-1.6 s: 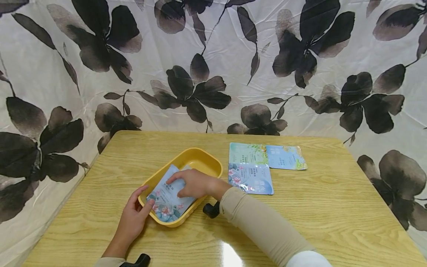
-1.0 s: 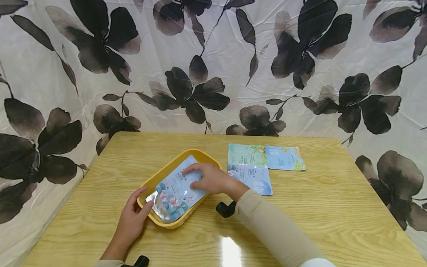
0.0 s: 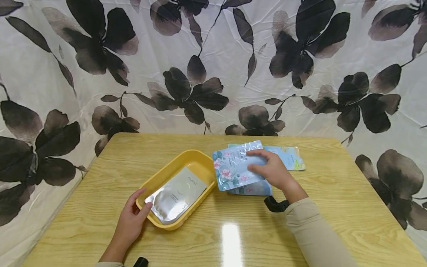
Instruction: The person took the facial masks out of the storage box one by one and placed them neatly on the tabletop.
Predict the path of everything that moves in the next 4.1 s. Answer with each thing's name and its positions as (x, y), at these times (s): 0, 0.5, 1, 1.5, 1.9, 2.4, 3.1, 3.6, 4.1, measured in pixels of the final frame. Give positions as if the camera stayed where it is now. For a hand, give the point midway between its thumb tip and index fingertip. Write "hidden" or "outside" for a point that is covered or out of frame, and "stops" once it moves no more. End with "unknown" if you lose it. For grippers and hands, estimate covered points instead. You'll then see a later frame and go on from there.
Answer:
blue floral facial mask packet: (240, 165) (272, 167) (294, 170) (298, 175) (294, 178) (292, 179) stops
right hand: (240, 160) (271, 160) (293, 164) (296, 169) (291, 172) (288, 173) (291, 171) (295, 170) (288, 164)

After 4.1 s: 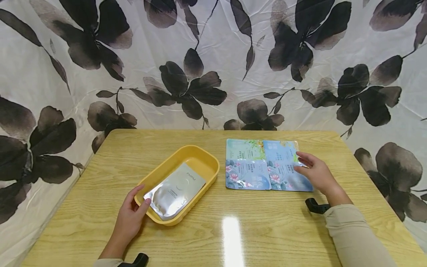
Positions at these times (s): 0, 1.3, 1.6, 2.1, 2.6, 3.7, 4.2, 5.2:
silver-green facial mask packet: (175, 191) (175, 191) (175, 191) (174, 191) (174, 191) (172, 190) (173, 187) (227, 176)
right hand: (287, 159) (185, 170) (184, 175) (184, 177) (180, 176) (171, 184) (176, 179) (231, 173)

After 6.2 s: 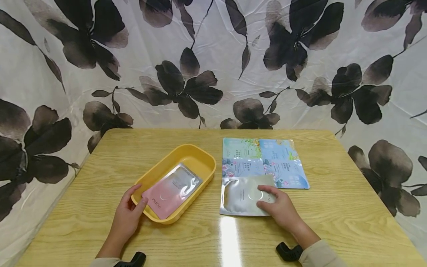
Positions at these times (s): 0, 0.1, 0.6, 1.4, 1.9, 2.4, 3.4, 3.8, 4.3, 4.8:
silver-green facial mask packet: (248, 196) (247, 197) (247, 202) (248, 203) (248, 203) (232, 213) stops
right hand: (250, 193) (250, 195) (249, 201) (254, 198) (263, 190) (236, 168) (175, 171) (176, 176) (175, 175) (172, 179)

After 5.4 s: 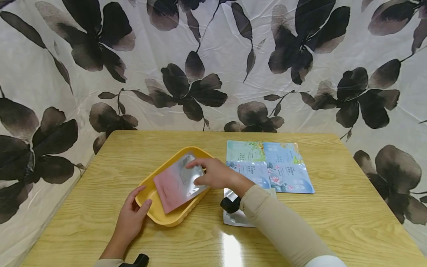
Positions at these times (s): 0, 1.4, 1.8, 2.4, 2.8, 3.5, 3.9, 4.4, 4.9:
pink and silver facial mask packet: (181, 182) (249, 178) (276, 183) (307, 194) (312, 202) (304, 205) (303, 204) (301, 202) (301, 201)
right hand: (184, 175) (258, 174) (284, 182) (313, 192) (319, 199) (307, 201) (305, 201) (306, 200) (307, 194)

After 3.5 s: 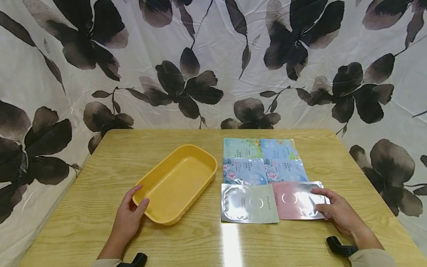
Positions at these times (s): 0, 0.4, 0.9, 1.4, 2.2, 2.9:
right hand: (304, 197) (301, 197) (303, 196) (304, 190) (309, 186) (298, 183)

